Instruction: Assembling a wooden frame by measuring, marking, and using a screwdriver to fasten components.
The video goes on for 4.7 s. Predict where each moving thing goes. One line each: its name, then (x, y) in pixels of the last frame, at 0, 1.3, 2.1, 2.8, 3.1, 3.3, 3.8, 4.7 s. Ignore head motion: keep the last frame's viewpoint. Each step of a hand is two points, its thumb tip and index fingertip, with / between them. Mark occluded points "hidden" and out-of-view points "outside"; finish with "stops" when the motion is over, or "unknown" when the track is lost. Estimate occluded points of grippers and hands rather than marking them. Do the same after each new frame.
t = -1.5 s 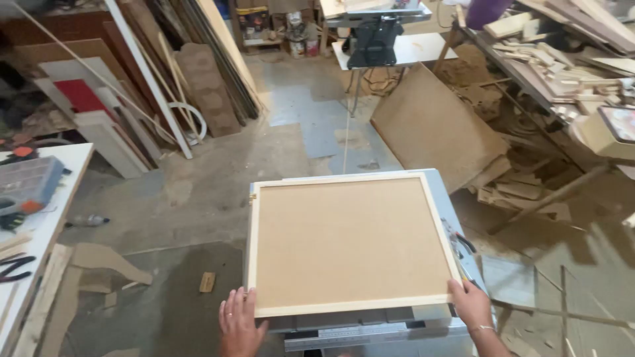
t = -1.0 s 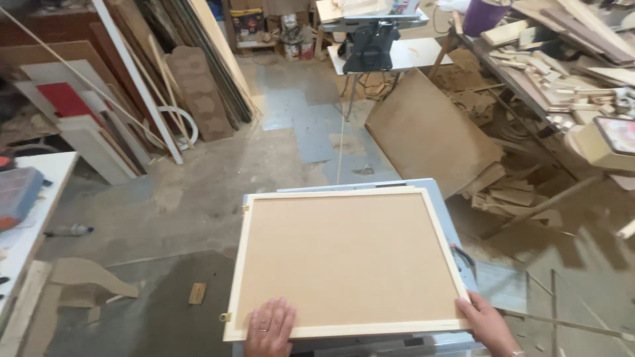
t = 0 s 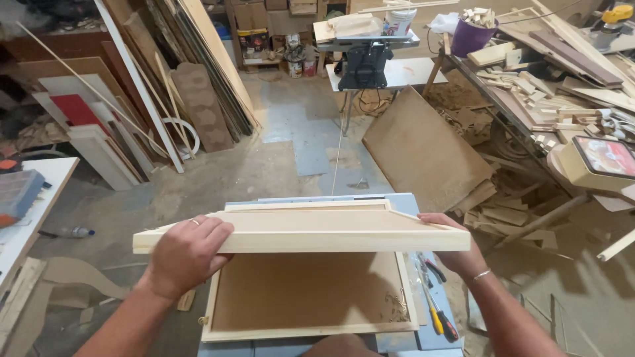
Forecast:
wooden framed case with clear lid: (303, 230) (294, 234) (298, 225) (313, 237) (305, 242) (305, 250) (303, 255) (294, 247)
left hand: (234, 248)/(229, 229) (213, 241)/(207, 223) (293, 221)/(297, 202) (301, 227)/(301, 204) (300, 236)/(304, 208) (296, 243)/(303, 213) (300, 245)/(301, 213) (297, 241)/(297, 207)
right hand: (421, 243)/(422, 221) (424, 239)/(429, 240) (398, 297)/(398, 291) (391, 291)/(395, 300) (388, 293)/(389, 294) (395, 285)/(394, 283) (406, 299)/(399, 286) (404, 294)/(414, 297)

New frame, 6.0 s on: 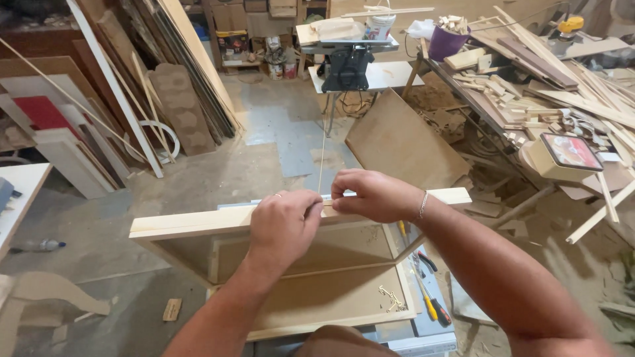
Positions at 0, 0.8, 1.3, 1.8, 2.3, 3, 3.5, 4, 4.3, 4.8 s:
wooden framed case with clear lid: (303, 238) (306, 227) (306, 228) (302, 228) (321, 218) (338, 218) (332, 221) (331, 222) (322, 223) (321, 225)
left hand: (320, 208)/(321, 203) (316, 203)/(317, 205) (301, 210)/(308, 190) (298, 210)/(308, 191) (301, 209)/(312, 199) (300, 211)/(313, 201) (300, 214)/(314, 203) stops
right hand: (335, 206)/(343, 204) (331, 205)/(342, 210) (336, 212)/(334, 207) (332, 205)/(333, 208) (403, 272)/(405, 279) (392, 298)/(391, 292) (390, 291)/(393, 295) (384, 292)/(391, 294) (385, 295)/(383, 294) (409, 276)/(403, 281)

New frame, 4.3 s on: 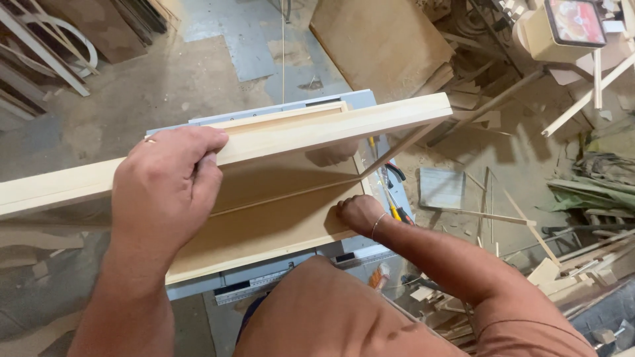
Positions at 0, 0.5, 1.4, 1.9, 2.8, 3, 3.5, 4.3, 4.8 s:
wooden framed case with clear lid: (238, 171) (236, 174) (232, 171) (219, 173) (216, 188) (209, 197) (214, 199) (202, 218) (174, 212)
small brass hook latch: hidden hidden hidden hidden (221, 144) (208, 146) (215, 164) (205, 182) (198, 179)
left hand: (204, 160)/(223, 143) (202, 164)/(223, 147) (198, 159)/(221, 140) (197, 161)/(218, 140) (210, 153)/(219, 140) (207, 155)/(215, 149) (201, 149)/(201, 165) (184, 189)/(188, 171) (176, 186)/(183, 168)
right hand: (351, 213)/(349, 212) (375, 194)/(369, 200) (323, 212)/(319, 206) (319, 204)/(324, 207) (230, 142)/(228, 134) (216, 140)/(214, 136) (237, 170)/(227, 169) (219, 186)/(220, 184) (216, 183)/(215, 187)

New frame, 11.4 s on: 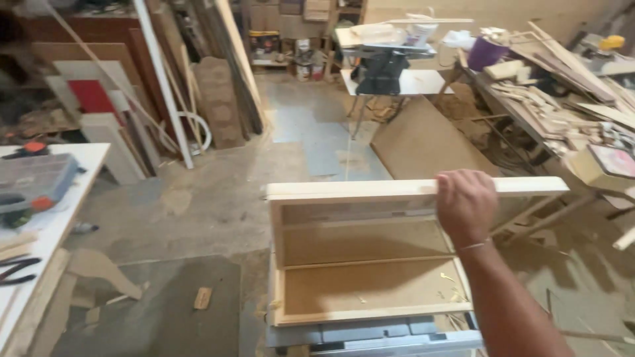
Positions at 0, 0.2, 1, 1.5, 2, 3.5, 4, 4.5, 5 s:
wooden framed case with clear lid: (392, 220) (414, 217) (433, 221) (431, 223) (466, 213) (433, 209) (432, 208) (439, 210) (445, 215)
yellow and black tape measure: hidden hidden (439, 174) (438, 182) (401, 186) (434, 176) (436, 178) (431, 175) (312, 193)
right hand: (443, 174)/(438, 185) (453, 174)/(449, 171) (473, 197)/(462, 182) (450, 170)/(455, 180) (497, 169)/(495, 183) (581, 171)/(580, 164) (477, 196)/(487, 168) (468, 191)/(468, 172) (473, 196)/(472, 179)

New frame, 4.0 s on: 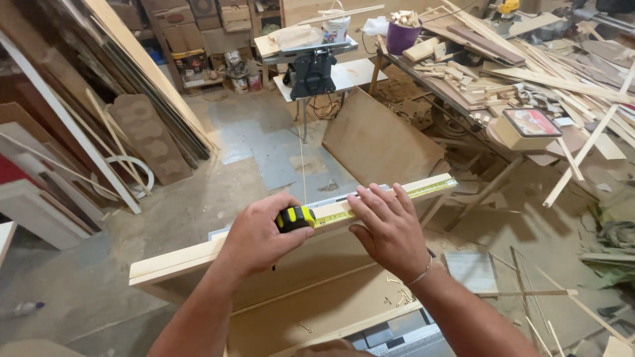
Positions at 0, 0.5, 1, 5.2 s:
wooden framed case with clear lid: (298, 250) (302, 252) (312, 255) hidden
yellow and black tape measure: (295, 218) (285, 218) (147, 267) outside
left hand: (306, 231)/(301, 214) (301, 228)/(293, 209) (161, 279)/(159, 254) outside
right hand: (346, 226)/(348, 197) (334, 224)/(330, 205) (338, 229)/(332, 213) unknown

